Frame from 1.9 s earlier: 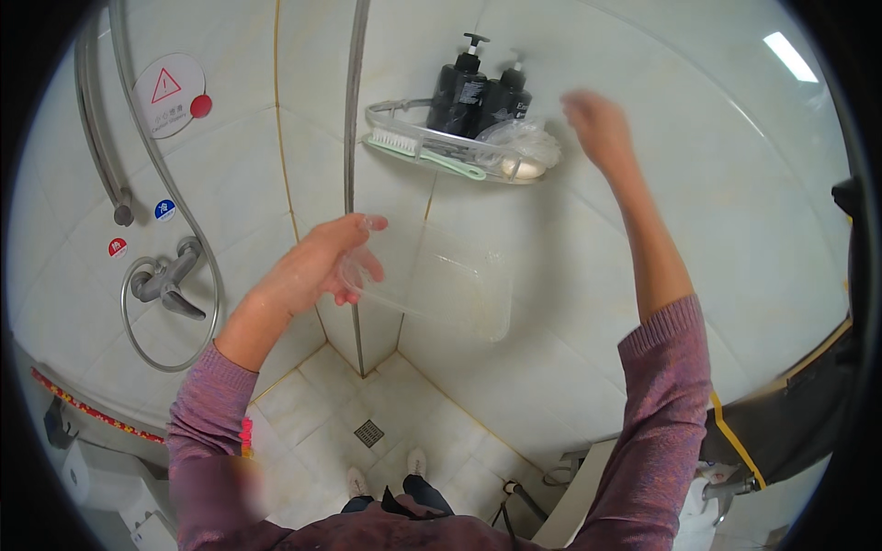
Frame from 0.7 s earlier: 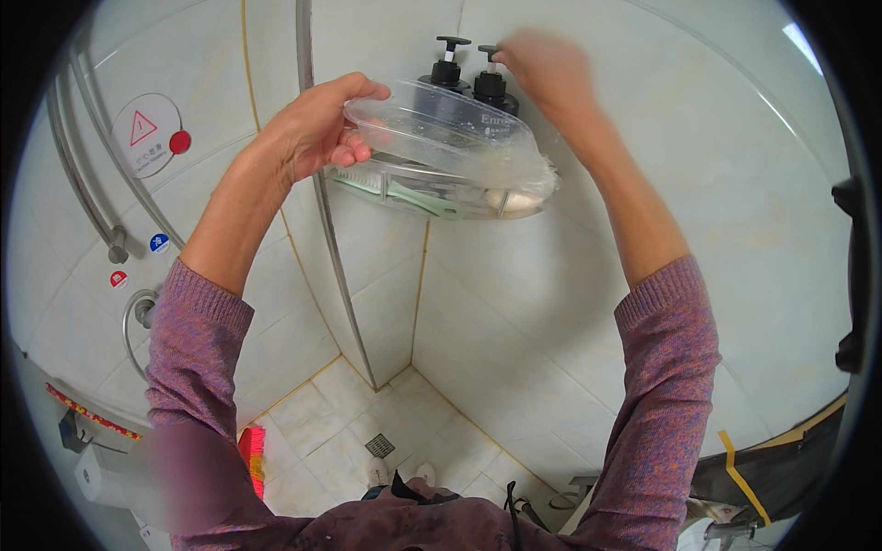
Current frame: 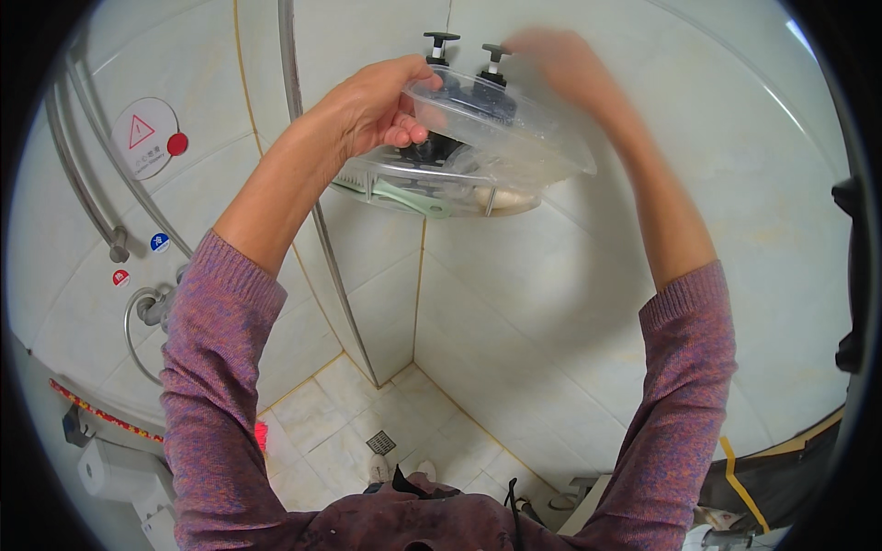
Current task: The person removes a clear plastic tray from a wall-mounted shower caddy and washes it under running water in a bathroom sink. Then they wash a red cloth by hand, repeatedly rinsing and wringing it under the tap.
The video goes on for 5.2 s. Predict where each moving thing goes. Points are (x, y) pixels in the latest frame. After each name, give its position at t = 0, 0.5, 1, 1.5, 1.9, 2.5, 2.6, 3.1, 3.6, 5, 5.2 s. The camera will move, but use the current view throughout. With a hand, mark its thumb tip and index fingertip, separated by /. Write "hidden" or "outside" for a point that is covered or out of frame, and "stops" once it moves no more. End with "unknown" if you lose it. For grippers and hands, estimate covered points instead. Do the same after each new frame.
clear plastic tray: (496, 127) (503, 107) (496, 108) (496, 105) (498, 106) (505, 231) (512, 278) (526, 442) (580, 544) outside outside
left hand: (426, 71)/(437, 87) (429, 60)/(444, 75) (427, 60)/(445, 76) (425, 59)/(444, 74) (428, 60)/(447, 74) (425, 184)/(441, 163) (434, 246)/(450, 211) (495, 403)/(514, 383) (574, 509)/(587, 497) outside outside
right hand: (540, 55)/(508, 43) (536, 56)/(503, 44) (535, 57)/(504, 49) (533, 59)/(502, 53) (538, 59)/(502, 52) (631, 152)/(602, 122) (595, 288)/(582, 251) (445, 456)/(502, 415) outside/(565, 526) outside outside

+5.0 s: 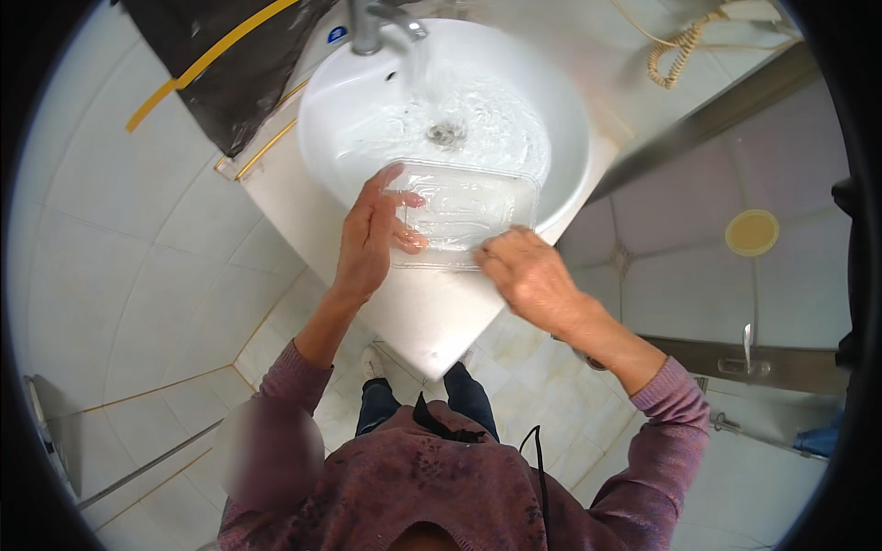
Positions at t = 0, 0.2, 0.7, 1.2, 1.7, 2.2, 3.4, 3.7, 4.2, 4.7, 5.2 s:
clear plastic tray: (462, 216) (532, 212) (524, 154) (411, 116) (442, 151) (409, 137) (408, 128) (422, 118) (395, 145) (405, 140) (411, 137)
left hand: (388, 195)/(399, 172) (469, 183)/(471, 160) (471, 138)/(453, 118) (409, 147)/(399, 116) (414, 149)/(433, 137) (371, 149)/(414, 129) (367, 135)/(418, 126) (370, 135)/(411, 121) (345, 173)/(335, 165) (360, 163)/(350, 159) (373, 157)/(366, 157)
right hand: (491, 270)/(479, 256) (496, 258)/(478, 236) (540, 210)/(539, 202) (433, 181)/(434, 176) (500, 217)/(483, 194) (467, 233)/(423, 186) (468, 200)/(446, 189) (462, 176)/(461, 170) (458, 162)/(431, 149) (432, 176)/(404, 147) (444, 167)/(417, 144)

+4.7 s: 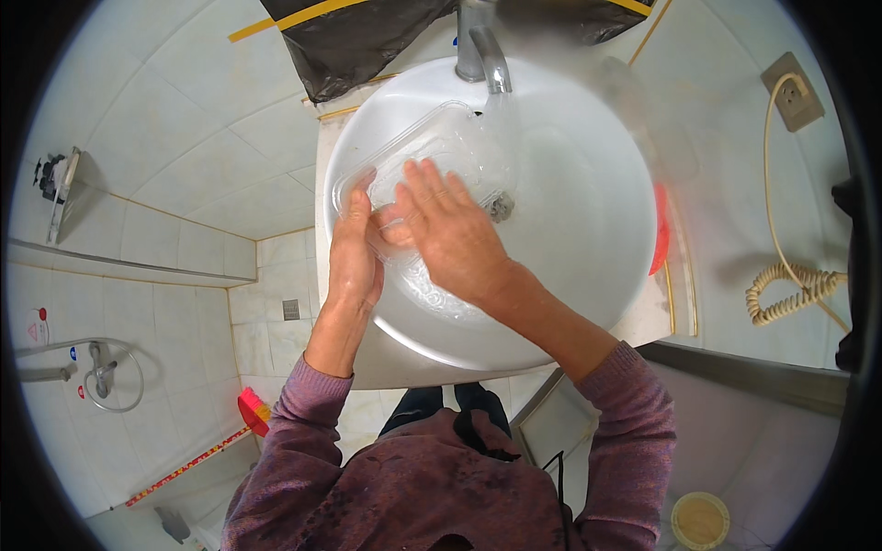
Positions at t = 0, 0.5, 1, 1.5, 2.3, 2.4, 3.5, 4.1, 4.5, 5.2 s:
clear plastic tray: (425, 185) (436, 185) (461, 211) (457, 212) (435, 208) (432, 207) (419, 194) (406, 185) (420, 172) (397, 202)
left hand: (352, 189)/(370, 173) (369, 188)/(390, 178) (396, 184)/(406, 169) (410, 187)/(424, 190) (367, 189)/(385, 189) (362, 189)/(381, 188) (378, 147)/(404, 146) (351, 141)/(389, 147) (366, 145)/(404, 150) (354, 171)/(392, 175)
right hand: (426, 234)/(410, 192) (448, 232)/(431, 196) (422, 247)/(423, 228) (436, 179)/(456, 175) (473, 168)/(480, 185) (470, 176)/(474, 193) (444, 193)/(446, 190) (407, 270)/(403, 238) (390, 249)/(395, 188) (414, 288)/(407, 237)

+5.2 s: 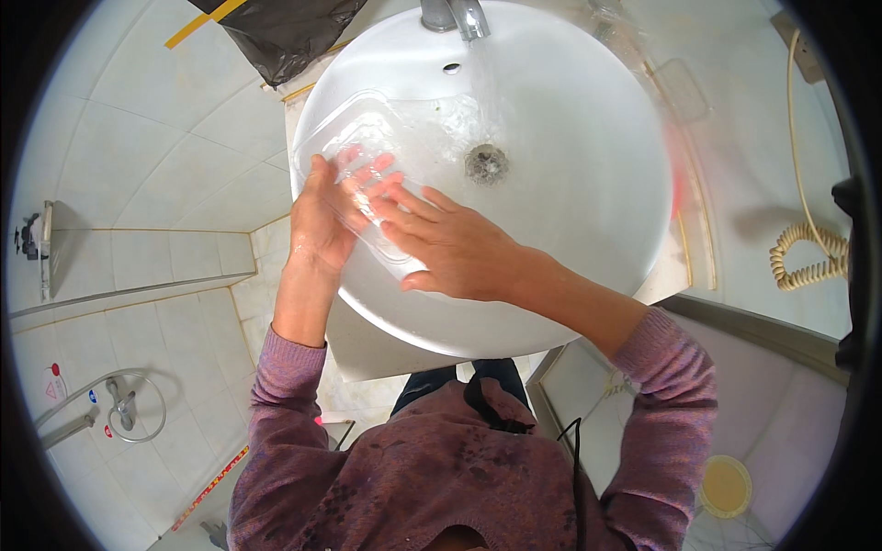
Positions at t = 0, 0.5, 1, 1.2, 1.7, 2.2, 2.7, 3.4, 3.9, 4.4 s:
clear plastic tray: (375, 179) (381, 182) (387, 182) (395, 169) (310, 145) (257, 162) (259, 191) (270, 182) (275, 178) (291, 180)
left hand: (321, 155)/(366, 150) (324, 162)/(365, 158) (326, 160)/(364, 158) (338, 153)/(376, 156) (248, 151)/(289, 137) (218, 179)/(254, 148) (219, 197)/(249, 172) (228, 186)/(260, 165) (235, 176)/(268, 158) (243, 177)/(278, 161)
right hand: (408, 273)/(392, 218) (403, 235)/(373, 216) (395, 236)/(369, 217) (415, 194)/(388, 167) (424, 278)/(401, 266) (379, 225)/(351, 203) (495, 165)/(494, 163) (491, 156)/(490, 152) (575, 154)/(562, 122) (503, 322)/(492, 309)

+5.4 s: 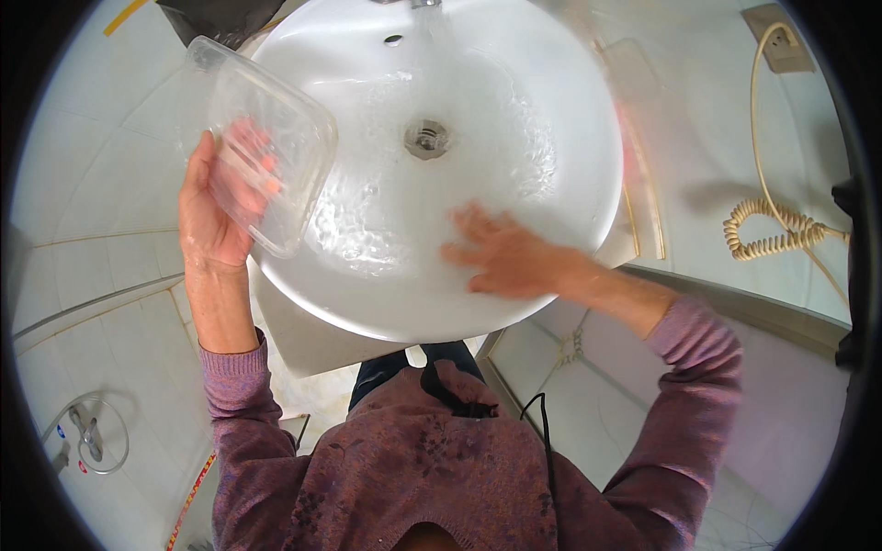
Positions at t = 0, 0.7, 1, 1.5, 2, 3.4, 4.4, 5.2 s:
clear plastic tray: (259, 145) (239, 154) (205, 168) (207, 160) (233, 169) (344, 144) (324, 139) (350, 174)
left hand: (205, 138)/(247, 123) (170, 160)/(208, 141) (147, 172)/(182, 146) (150, 159)/(186, 137) (175, 164)/(212, 146) (290, 126)/(305, 110) (263, 131)/(307, 121) (300, 135)/(329, 143)
right hand: (475, 279)/(450, 244) (469, 112)/(472, 78) (320, 153)/(322, 101) (396, 264)/(362, 257) (517, 112)/(512, 85) (352, 169)/(334, 128) (376, 241)/(354, 200) (371, 99)/(385, 110)

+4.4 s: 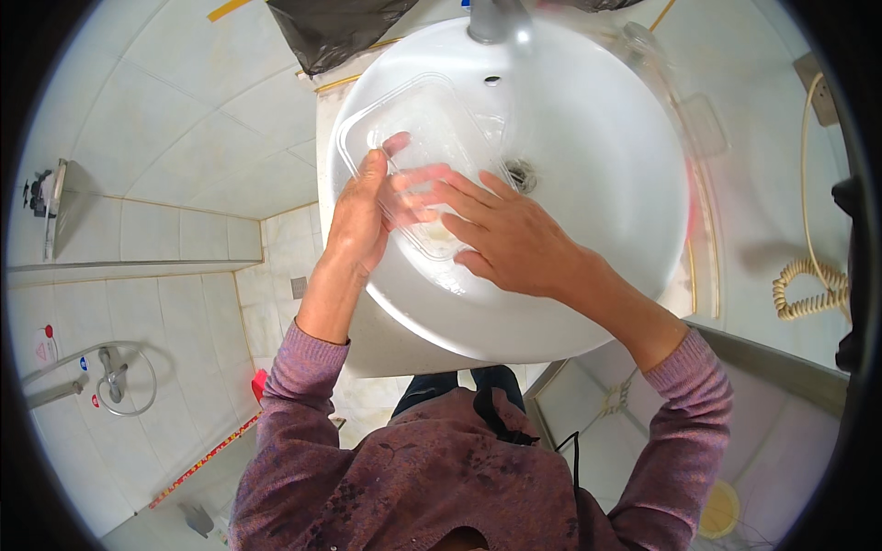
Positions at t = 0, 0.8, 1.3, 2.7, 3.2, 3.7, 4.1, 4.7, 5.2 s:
clear plastic tray: (425, 163) (445, 198) (439, 181) (472, 166) (485, 171) (505, 175) (498, 167) (499, 176) (515, 173)
left hand: (372, 145)/(409, 143) (405, 155)/(428, 166) (405, 156)/(425, 169) (455, 216)/(463, 224) (443, 189)/(462, 204) (468, 182)/(470, 197) (461, 183)/(456, 189) (456, 173)/(447, 175) (472, 179)/(462, 183)
right hand: (459, 262)/(446, 222) (471, 133)/(482, 145) (478, 121)/(485, 148) (495, 192)/(490, 184) (454, 241)/(450, 230) (502, 238)/(496, 236) (531, 219)/(525, 210) (530, 226)/(522, 226) (519, 236)/(510, 231)

